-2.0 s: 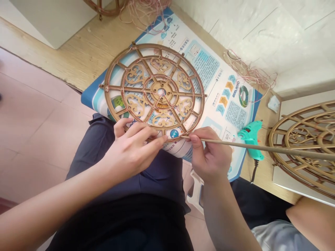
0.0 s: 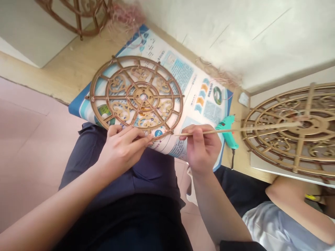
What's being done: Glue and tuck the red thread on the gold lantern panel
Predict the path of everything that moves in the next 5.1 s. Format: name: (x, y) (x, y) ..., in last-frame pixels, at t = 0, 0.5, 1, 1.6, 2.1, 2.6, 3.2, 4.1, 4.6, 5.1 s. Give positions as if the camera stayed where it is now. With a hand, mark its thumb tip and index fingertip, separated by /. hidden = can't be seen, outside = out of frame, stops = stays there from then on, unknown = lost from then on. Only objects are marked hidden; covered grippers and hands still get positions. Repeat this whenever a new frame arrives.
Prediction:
small round gold lantern panel: (140, 97) (140, 96) (138, 98) (135, 103) stops
long thin wooden stick: (233, 130) (188, 117) stops
teal hot glue gun: (227, 130) (227, 130) (242, 129) (196, 154) (189, 150) (188, 151) (185, 151) (189, 147) (196, 144) (186, 147)
left hand: (149, 140)/(152, 138) (149, 140)/(153, 139) (148, 140)/(151, 139) (153, 146)/(152, 145) (153, 146)/(150, 147) stops
right hand: (196, 130)/(189, 135) (218, 125)/(216, 134) (230, 136)/(230, 132) (184, 158)/(183, 153) (177, 155)/(177, 155) (177, 155)/(182, 161) (173, 157)/(185, 169) (174, 155)/(182, 165) (177, 152)/(186, 163) (172, 155)/(182, 164)

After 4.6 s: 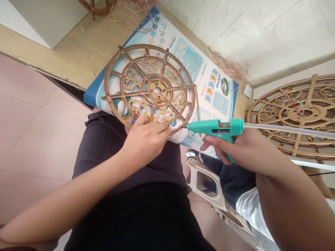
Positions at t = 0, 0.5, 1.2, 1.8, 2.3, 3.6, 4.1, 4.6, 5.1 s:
small round gold lantern panel: (152, 89) (152, 89) (152, 90) (153, 89) (153, 90) (171, 73) (168, 72) (165, 70) (164, 70)
long thin wooden stick: (198, 106) (198, 106) (198, 106) (198, 106) (198, 106) (242, 105) (238, 96) (228, 102) (223, 104)
teal hot glue gun: (217, 129) (207, 132) (206, 131) (205, 132) hidden hidden (236, 119) stops
left hand: (171, 133)/(166, 136) (171, 133)/(166, 136) (171, 133)/(166, 135) (170, 133)/(167, 134) (170, 133)/(168, 133) (175, 114)/(168, 111) (175, 113)/(166, 113) (175, 113)/(165, 112) (175, 110)/(164, 113)
right hand: (197, 138)/(202, 149) (193, 140)/(198, 150) (192, 141)/(196, 148) (190, 141)/(193, 149) unknown

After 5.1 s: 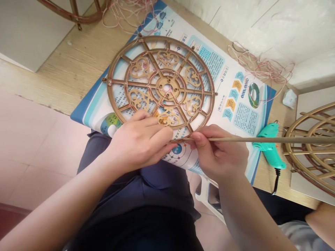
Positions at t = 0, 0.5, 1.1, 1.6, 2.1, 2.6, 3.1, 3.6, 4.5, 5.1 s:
long thin wooden stick: (254, 139) (250, 143) (248, 151) (254, 151) (249, 152) (248, 145) (244, 148) (239, 159) (298, 151) (302, 160)
left hand: (177, 142)/(162, 145) (175, 142)/(160, 146) (175, 141)/(161, 144) (175, 141)/(160, 145) (175, 140)/(158, 146) (176, 139)/(157, 147) (175, 140)/(157, 147) (176, 140)/(156, 146) (168, 142)/(162, 143) (157, 146)/(169, 138)
right hand: (192, 132)/(193, 146) (190, 133)/(192, 147) (184, 136)/(185, 150) (193, 134)/(194, 149) (183, 136)/(184, 150) (179, 134)/(181, 148) (181, 135)/(181, 147) (177, 139)/(177, 148) (183, 134)/(178, 145) (192, 135)/(181, 146)

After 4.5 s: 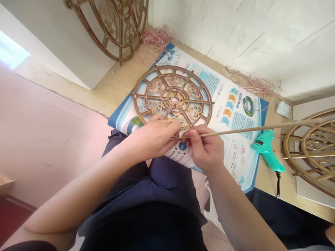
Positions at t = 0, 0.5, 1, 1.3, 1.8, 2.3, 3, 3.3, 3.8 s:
small round gold lantern panel: (173, 100) (176, 101) (177, 106) (177, 106) (176, 106) (164, 123) (164, 122) (163, 124) (155, 122)
long thin wooden stick: (246, 130) (245, 133) (258, 138) (256, 139) (265, 144) (247, 145) (222, 140) (221, 154) (207, 173)
left hand: (177, 138)/(173, 138) (169, 141)/(178, 135) unknown
right hand: (188, 130)/(185, 139) (194, 129)/(187, 140) (209, 130)/(201, 135) (209, 133)/(205, 134) (209, 131)/(206, 133) (209, 132)/(209, 135) (204, 130)/(206, 135) (193, 141)/(195, 143) (158, 161)/(158, 165)

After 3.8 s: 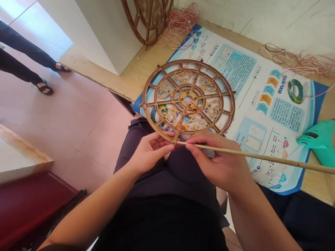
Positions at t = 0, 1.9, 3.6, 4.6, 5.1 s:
small round gold lantern panel: (188, 100) (201, 107) (193, 110) stops
long thin wooden stick: (254, 155) (270, 134) stops
teal hot glue gun: (321, 142) (329, 200) (238, 169) (248, 166) (244, 163)
left hand: (176, 147)/(175, 135) (196, 150)/(186, 148) (198, 152)/(190, 149) (198, 152)/(189, 148) (196, 151)/(189, 148)
right hand: (188, 143)/(188, 146) (282, 204)/(284, 212) (225, 180)/(231, 191) (233, 175)/(245, 203) (229, 173)/(244, 201)

